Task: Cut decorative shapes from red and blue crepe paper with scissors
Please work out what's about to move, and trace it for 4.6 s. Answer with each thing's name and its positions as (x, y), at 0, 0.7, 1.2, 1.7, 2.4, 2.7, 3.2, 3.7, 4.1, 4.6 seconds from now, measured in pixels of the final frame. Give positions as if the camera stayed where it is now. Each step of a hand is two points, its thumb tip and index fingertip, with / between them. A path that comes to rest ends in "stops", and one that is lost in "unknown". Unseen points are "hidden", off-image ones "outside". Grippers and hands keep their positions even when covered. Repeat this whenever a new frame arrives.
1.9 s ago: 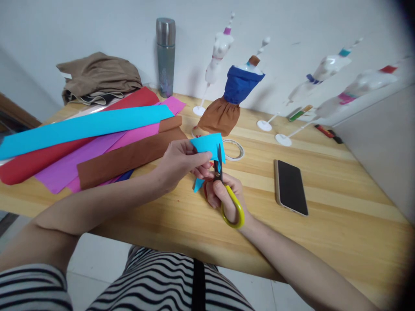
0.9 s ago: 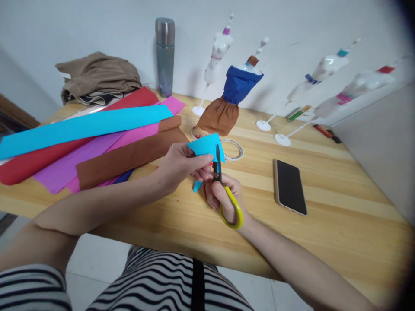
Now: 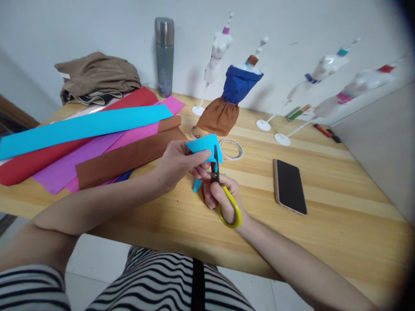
left hand: (213, 155)/(208, 162) (216, 158)/(209, 166) (219, 160)/(210, 164) (212, 160)/(208, 164) (213, 162)/(207, 166) (214, 166)/(209, 172) (215, 165)/(208, 171) (213, 162)/(208, 172) (213, 165)/(207, 175) (212, 166)/(205, 177)

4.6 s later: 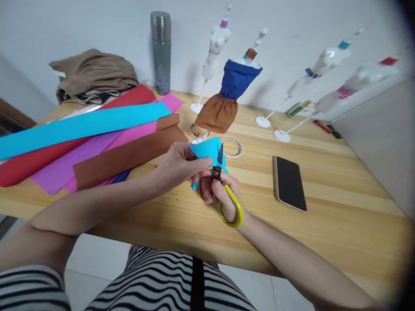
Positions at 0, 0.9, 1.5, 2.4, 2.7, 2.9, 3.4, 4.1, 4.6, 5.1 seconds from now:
left hand: (211, 164)/(203, 175) (213, 156)/(203, 169) (212, 157)/(202, 170) (214, 155)/(202, 167) (217, 156)/(202, 168) (216, 156)/(204, 168) (213, 155)/(204, 167) (209, 157)/(203, 169) (209, 156)/(204, 168) (213, 165)/(205, 174)

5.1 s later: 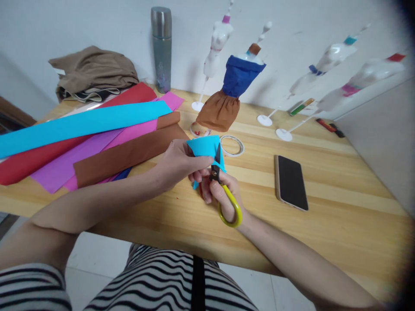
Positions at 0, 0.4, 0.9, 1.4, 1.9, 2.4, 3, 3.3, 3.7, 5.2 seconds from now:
left hand: (214, 164)/(206, 172) (211, 166)/(206, 174) (210, 166)/(205, 174) (211, 166)/(205, 174) (212, 166)/(206, 174) (214, 166)/(208, 174) (214, 167)/(204, 175) (214, 167)/(205, 174) (213, 167)/(202, 173) (210, 150)/(203, 161)

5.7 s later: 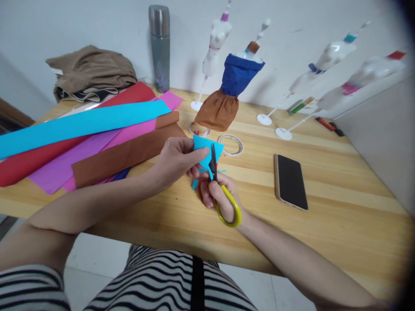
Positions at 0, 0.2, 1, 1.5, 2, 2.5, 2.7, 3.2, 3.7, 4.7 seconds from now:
right hand: (210, 182)/(196, 182) (210, 181)/(201, 188) (211, 181)/(197, 184) (210, 180)/(197, 183) (209, 182)/(197, 183) (210, 182)/(205, 193) (211, 182)/(205, 195) (210, 182)/(205, 194) (209, 181)/(202, 191) (208, 180)/(199, 188)

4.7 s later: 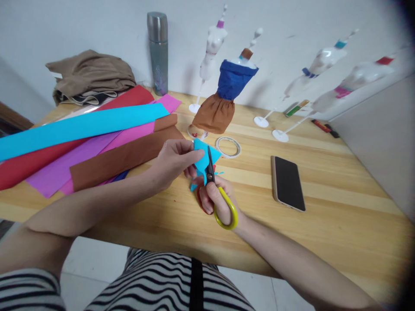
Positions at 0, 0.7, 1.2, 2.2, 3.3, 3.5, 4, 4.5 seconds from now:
left hand: (209, 156)/(199, 166) (207, 158)/(197, 168) (205, 158)/(197, 168) (201, 161)/(198, 170) (204, 163)/(196, 172) (204, 163)/(195, 172) (207, 158)/(193, 169) (206, 160)/(192, 169)

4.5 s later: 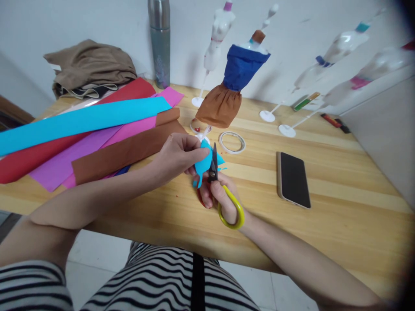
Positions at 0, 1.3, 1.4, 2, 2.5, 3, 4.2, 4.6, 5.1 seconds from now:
scissors with yellow and red handles: (214, 181) (214, 180) (214, 180) (215, 179) (215, 180) (216, 179) (216, 177) (218, 177) (233, 178)
left hand: (209, 154)/(194, 164) (208, 154)/(198, 165) (208, 153)/(199, 165) (208, 153)/(199, 166) (209, 153)/(198, 165) (215, 156)/(200, 166) (211, 153)/(196, 165) (213, 147)/(196, 157) (211, 152)/(201, 158)
right hand: (211, 181)/(198, 184) (210, 181)/(200, 189) (209, 182)/(200, 188) (211, 180)/(201, 191) (211, 180)/(199, 186) (212, 180)/(199, 184) (212, 177)/(199, 185) (219, 178)/(197, 182) (243, 176)/(212, 185)

